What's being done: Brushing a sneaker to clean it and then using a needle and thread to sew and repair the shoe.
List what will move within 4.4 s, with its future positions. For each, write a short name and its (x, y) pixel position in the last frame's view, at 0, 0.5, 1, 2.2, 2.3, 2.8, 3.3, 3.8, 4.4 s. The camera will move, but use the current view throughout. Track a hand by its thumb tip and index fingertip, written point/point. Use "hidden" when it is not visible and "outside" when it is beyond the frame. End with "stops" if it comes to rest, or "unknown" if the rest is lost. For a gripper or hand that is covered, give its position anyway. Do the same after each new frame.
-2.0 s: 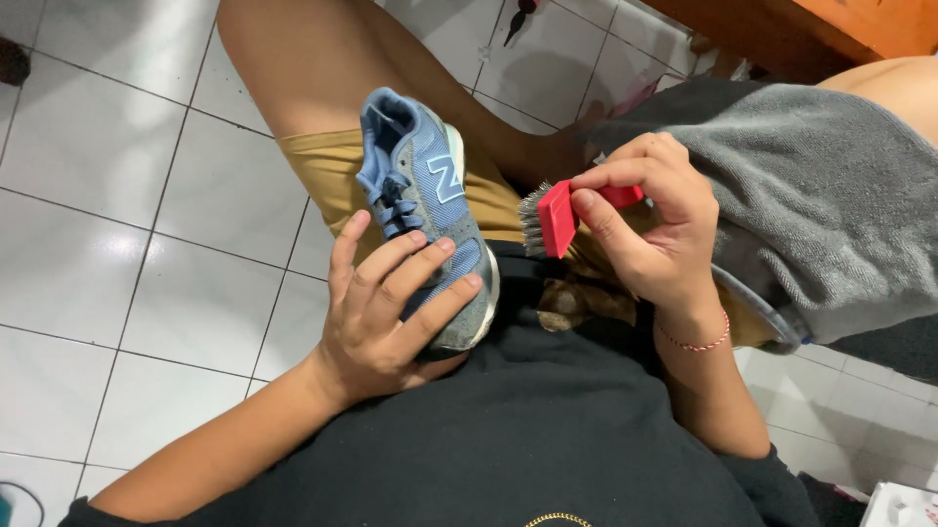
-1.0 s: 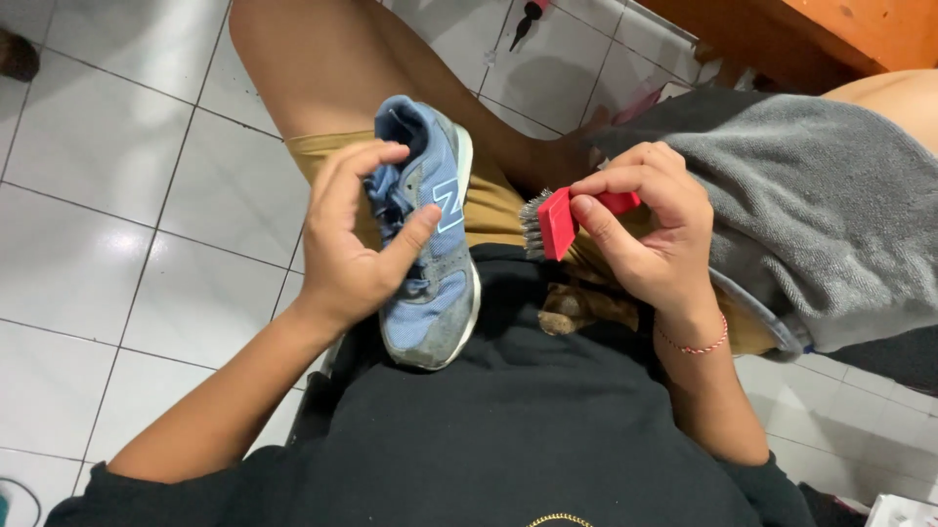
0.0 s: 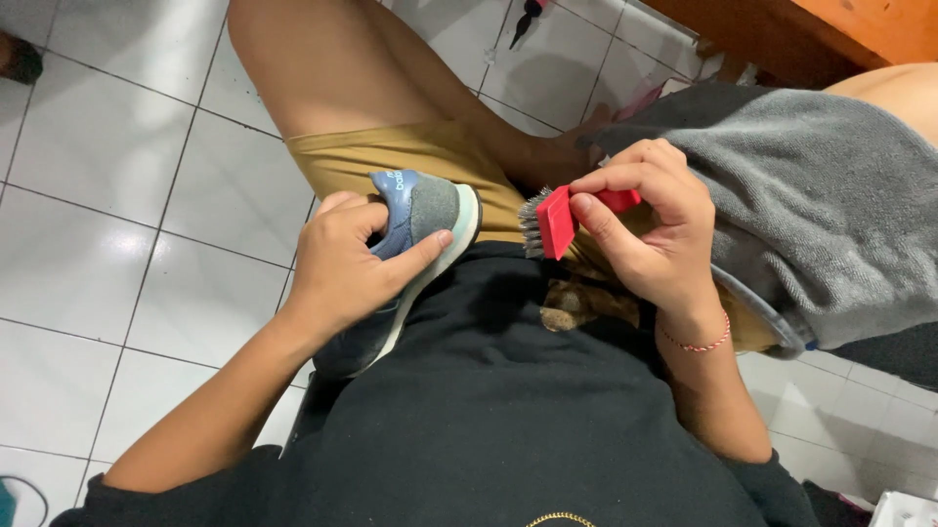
blue and gray sneaker: (405, 263) (465, 259) (485, 267) (500, 275) (503, 280) (501, 281) (524, 283) (543, 276) (721, 265)
red and black brush: (585, 206) (633, 253) (691, 207) (620, 261) (604, 270) (637, 210) (723, 182) (865, 196) outside
left hand: (442, 238)/(358, 255) (473, 194)/(422, 238) (507, 200)/(447, 242) (515, 229)/(458, 264) (517, 234)/(455, 272) (504, 240)/(448, 275) (530, 321)/(448, 288) (555, 306)/(457, 290) (744, 315)/(682, 269)
right hand: (574, 192)/(580, 193) (601, 242)/(608, 258) (667, 181)/(626, 216) (609, 258)/(606, 258) (578, 275)/(572, 284) (622, 187)/(634, 196) (720, 145)/(725, 150) (879, 150)/(898, 151) outside

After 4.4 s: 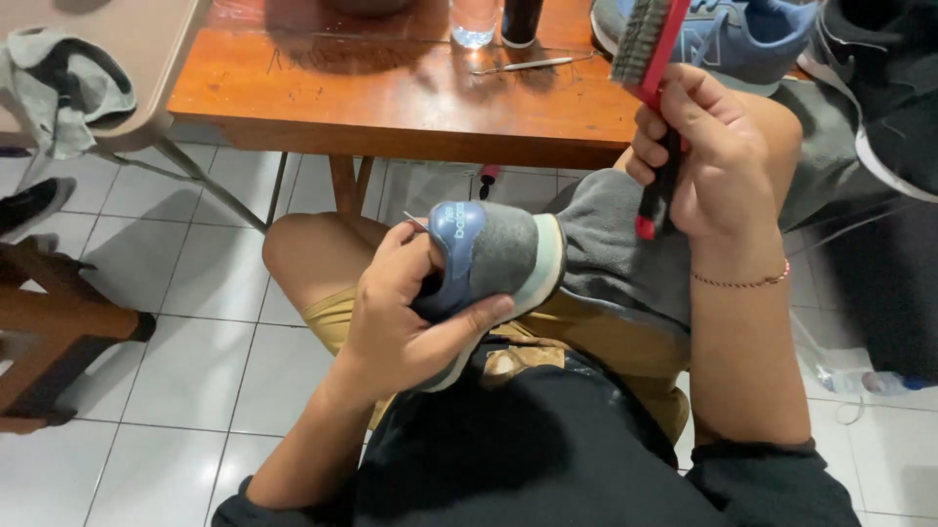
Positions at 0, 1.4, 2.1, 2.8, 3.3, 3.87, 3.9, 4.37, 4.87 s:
blue and gray sneaker: (476, 278) (509, 295) (446, 291) (441, 281) (440, 280) (440, 280) (440, 278) (442, 274) (430, 294)
red and black brush: (660, 105) (631, 251) (584, 272) (548, 256) (528, 309) (541, 288) (536, 292) (550, 234) (546, 140)
left hand: (509, 303)/(455, 287) (508, 316)/(482, 326) (405, 234)/(425, 272) (446, 292)/(447, 289) (443, 301)/(446, 313) (440, 301)/(442, 313) (440, 300)/(442, 313) (429, 289)/(430, 313) (445, 300)/(425, 282)
right hand: (673, 86)/(659, 88) (523, 341)/(564, 246) (585, 282)/(590, 239) (559, 230)/(548, 234) (523, 289)/(500, 289) (543, 254)/(529, 253) (535, 274)/(521, 272) (544, 212)/(533, 216) (548, 141)/(525, 130)

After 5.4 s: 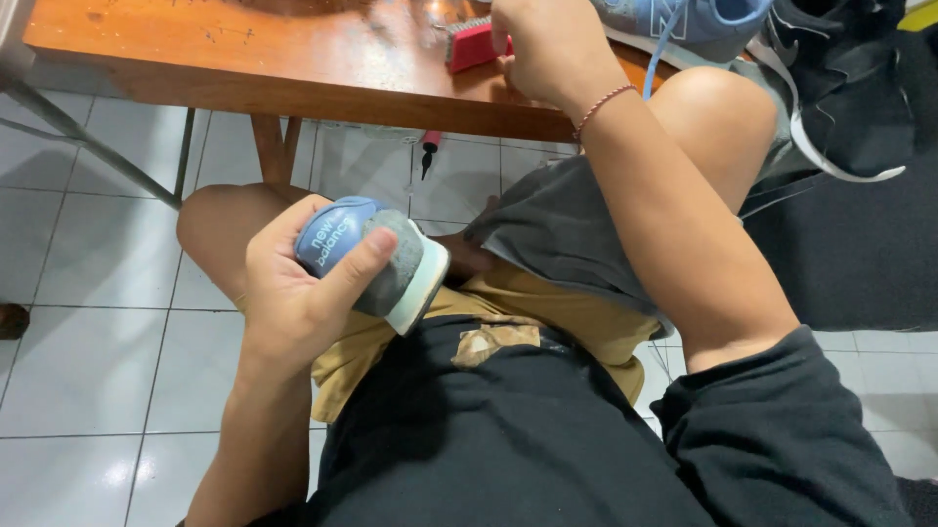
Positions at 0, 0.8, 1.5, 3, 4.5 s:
blue and gray sneaker: (378, 263) (403, 271) (397, 281) (405, 273) (395, 267)
red and black brush: (506, 41) (525, 54) stops
thin metal hook needle tool: (472, 23) hidden hidden (501, 170) (513, 171)
left hand: (390, 237)/(357, 253) (365, 218)/(382, 252) (379, 200)/(386, 235) (397, 200)/(414, 225) (422, 250)/(404, 208)

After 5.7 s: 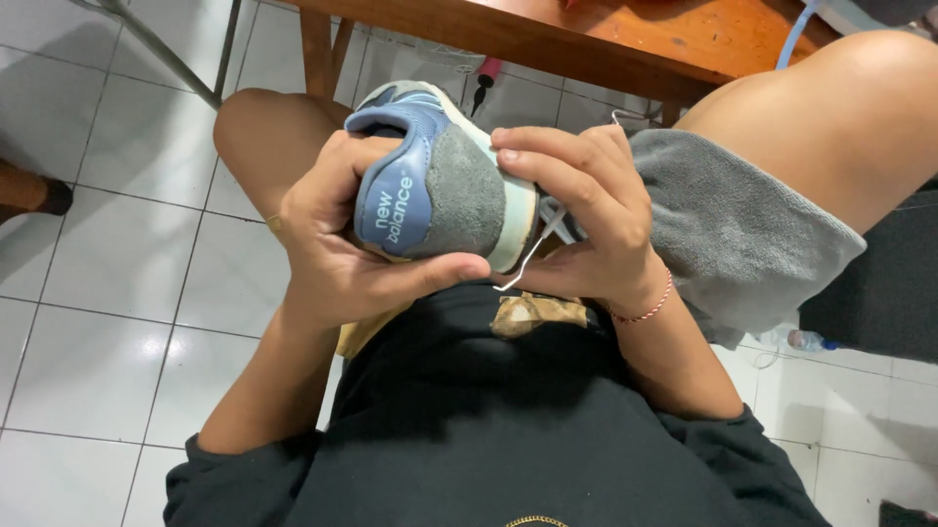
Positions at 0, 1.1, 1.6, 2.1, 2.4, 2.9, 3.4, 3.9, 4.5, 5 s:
blue and gray sneaker: (437, 179) (468, 54) (506, 91) (532, 125) (489, 139) (475, 123) (430, 138) (462, 235) (466, 245) (463, 247)
thin metal hook needle tool: (557, 217) (638, 352) (690, 247) (618, 225) (587, 227) (575, 229) (565, 229) (597, 272) (589, 284) (593, 279)
left hand: (469, 267)/(413, 175) (468, 158)/(418, 196) (500, 233)/(433, 250) (535, 307)/(461, 294) (436, 187)/(395, 92) (474, 273)/(491, 159) (456, 283)/(454, 194) (450, 306)/(476, 255) (456, 305)/(482, 268) (453, 304)/(481, 261)
right hand: (473, 264)/(504, 163) (555, 341)/(568, 315) (618, 274)/(627, 199) (569, 267)/(576, 199) (542, 260)/(559, 204) (512, 264)/(538, 218) (563, 256)/(533, 201) (541, 295)/(554, 283) (510, 333)/(523, 317) (518, 313)/(536, 300)

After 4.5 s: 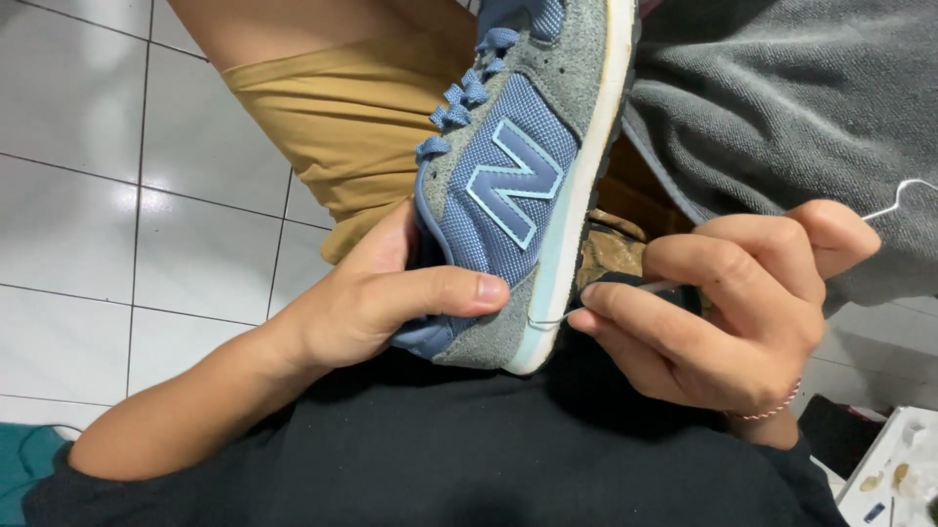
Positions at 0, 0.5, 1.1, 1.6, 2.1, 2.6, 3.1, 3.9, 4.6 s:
blue and gray sneaker: (520, 176) (516, 178) (518, 176) (515, 176) (515, 178) (514, 175) (510, 161) (504, 177) (571, 259)
thin metal hook needle tool: (718, 271) (727, 264) (717, 266) (712, 258) (705, 256) (718, 258) (732, 265) (699, 255) (840, 301)
left hand: (500, 284)/(537, 209) (496, 284)/(536, 198) (494, 283)/(535, 204) (492, 285)/(530, 202) (491, 285)/(529, 205) (489, 282)/(531, 210) (488, 275)/(524, 203) (485, 245)/(524, 214) (552, 390)/(573, 255)
right hand: (574, 325)/(591, 294) (590, 296)/(615, 273) (572, 311)/(593, 285) (576, 301)/(600, 274) (567, 305)/(591, 280) (567, 308)/(588, 281) (593, 300)/(628, 279) (580, 282)/(601, 276) (665, 318)/(700, 304)

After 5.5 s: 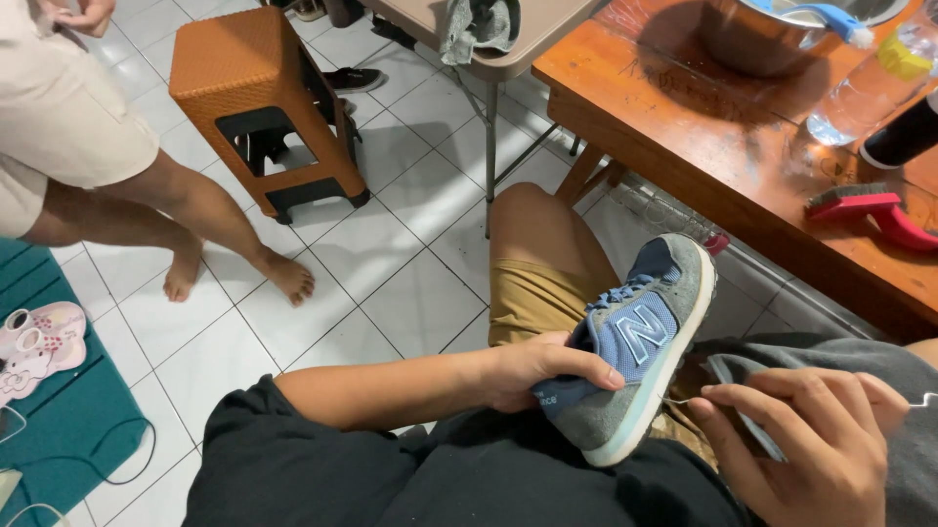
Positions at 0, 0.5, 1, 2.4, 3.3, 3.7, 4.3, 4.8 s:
blue and gray sneaker: (635, 344) (640, 333) (723, 336) (799, 397) stops
thin metal hook needle tool: (799, 405) (798, 402) (904, 485) outside outside outside outside outside
left hand: (617, 382)/(635, 366) (622, 368)/(642, 358) (688, 401)/(717, 377) (734, 461)/(773, 406) (740, 452)/(766, 403) (743, 452)/(769, 401) stops
right hand: (698, 398)/(714, 398) (702, 393)/(725, 390) (791, 448)/(804, 453) (818, 500)/(848, 516) (792, 482)/(823, 508) (781, 476)/(815, 502) (775, 473)/(808, 499) (791, 471)/(825, 498)

